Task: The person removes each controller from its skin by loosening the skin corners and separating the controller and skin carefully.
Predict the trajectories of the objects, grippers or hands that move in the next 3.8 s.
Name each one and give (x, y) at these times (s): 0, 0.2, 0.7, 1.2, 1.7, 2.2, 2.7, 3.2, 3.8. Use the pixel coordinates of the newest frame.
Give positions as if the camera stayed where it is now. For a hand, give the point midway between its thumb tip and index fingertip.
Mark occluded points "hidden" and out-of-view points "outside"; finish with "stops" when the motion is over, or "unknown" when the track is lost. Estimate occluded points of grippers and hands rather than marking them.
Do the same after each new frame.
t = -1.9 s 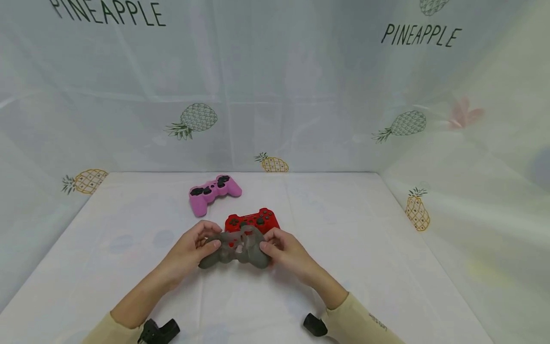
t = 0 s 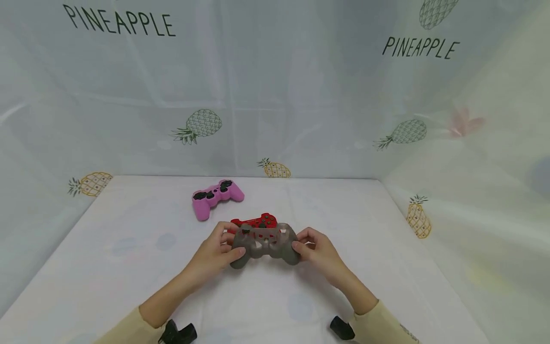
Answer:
translucent gray controller skin: (265, 242) (283, 241) (325, 239) (337, 240) (340, 246) stops
left hand: (242, 242) (261, 241) (303, 241) (320, 240) (324, 246) (318, 249) (282, 236) (224, 226) (226, 231)
right hand: (295, 247) (314, 246) (352, 244) (368, 244) (371, 250) (370, 245) (351, 230) (314, 224) (279, 225)

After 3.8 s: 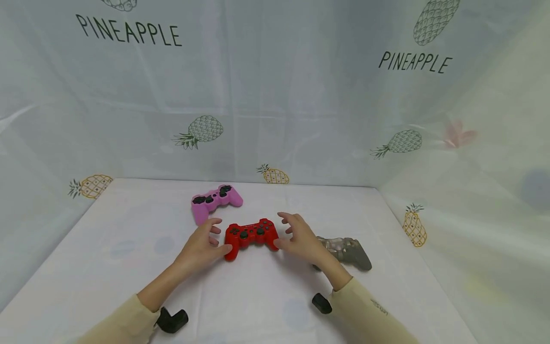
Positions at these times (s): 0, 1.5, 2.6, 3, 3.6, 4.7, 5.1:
red game controller: (252, 233) (255, 231) (308, 211) (322, 212) (330, 217) stops
left hand: (224, 235) (234, 240) (291, 218) (308, 218) (315, 221) (305, 221) (269, 210)
right hand: (278, 230) (268, 233) (324, 215) (339, 216) (346, 221) (347, 220) (333, 210)

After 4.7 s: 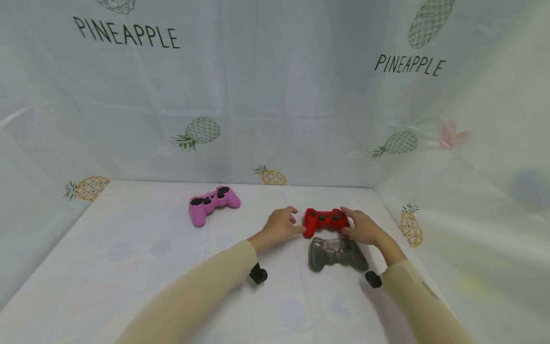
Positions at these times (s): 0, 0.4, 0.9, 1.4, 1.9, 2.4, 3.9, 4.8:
black controller with pink skin: (213, 201) (213, 201) (213, 201) (213, 201) (214, 200) (212, 200) (236, 211) (250, 233)
left hand: (302, 222) (267, 211) (210, 197) (189, 201) (186, 204) (190, 204) (215, 209) (228, 232)
right hand: (344, 220) (331, 211) (288, 205) (250, 198) (232, 192) (229, 191) (256, 207) (273, 233)

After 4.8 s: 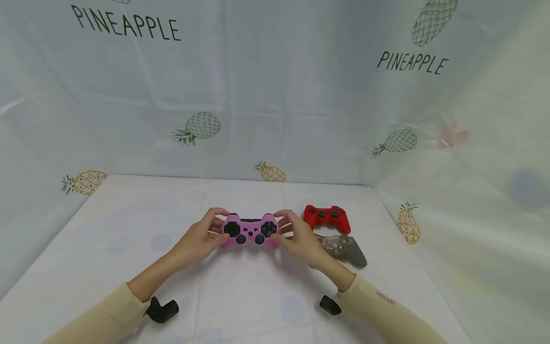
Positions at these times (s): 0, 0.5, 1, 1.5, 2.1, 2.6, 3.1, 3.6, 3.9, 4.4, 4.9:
black controller with pink skin: (250, 230) (248, 236) (249, 240) (249, 246) (247, 253) (246, 252) (241, 256) (241, 257) stops
left hand: (228, 228) (226, 236) (227, 240) (238, 243) (234, 258) (231, 256) (227, 258) (227, 260) stops
right hand: (273, 229) (270, 238) (269, 244) (268, 249) (266, 254) (260, 247) (258, 253) (255, 256) stops

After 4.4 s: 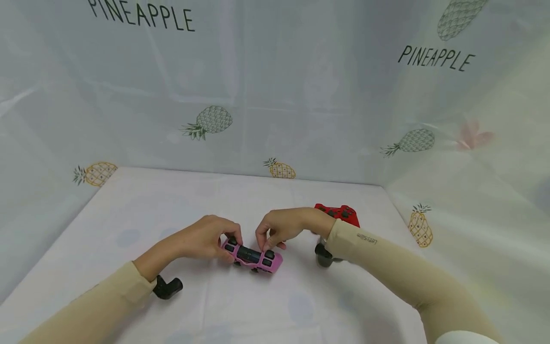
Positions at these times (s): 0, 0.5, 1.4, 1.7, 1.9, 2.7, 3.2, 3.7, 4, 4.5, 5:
black controller with pink skin: (250, 256) (250, 258) (254, 247) (258, 246) (258, 246) (259, 242) (259, 241) (259, 241) (259, 241) (259, 239) (260, 236)
left hand: (235, 258) (235, 261) (238, 253) (242, 249) (243, 247) (245, 242) (247, 241) (247, 240) (247, 240) (247, 238) (248, 234)
right hand: (265, 255) (263, 256) (280, 245) (284, 243) (285, 243) (284, 237) (278, 236) (275, 235) (276, 235) (285, 239) (291, 241)

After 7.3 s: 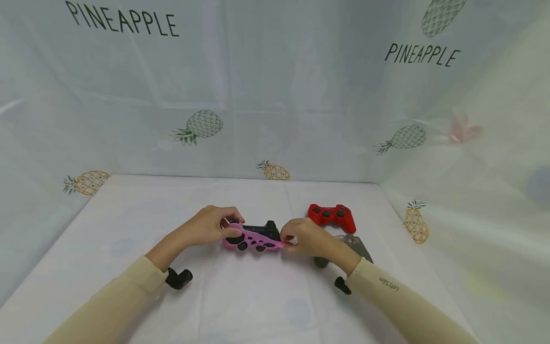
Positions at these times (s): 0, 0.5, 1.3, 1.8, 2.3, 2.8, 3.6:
black controller with pink skin: (253, 238) (253, 237) (251, 241) (251, 243) (251, 245) (252, 249) (252, 253)
left hand: (241, 232) (241, 232) (241, 238) (240, 241) (240, 246) (240, 251) (244, 249)
right hand: (285, 247) (284, 248) (269, 236) (261, 240) (262, 247) (262, 253) (266, 256)

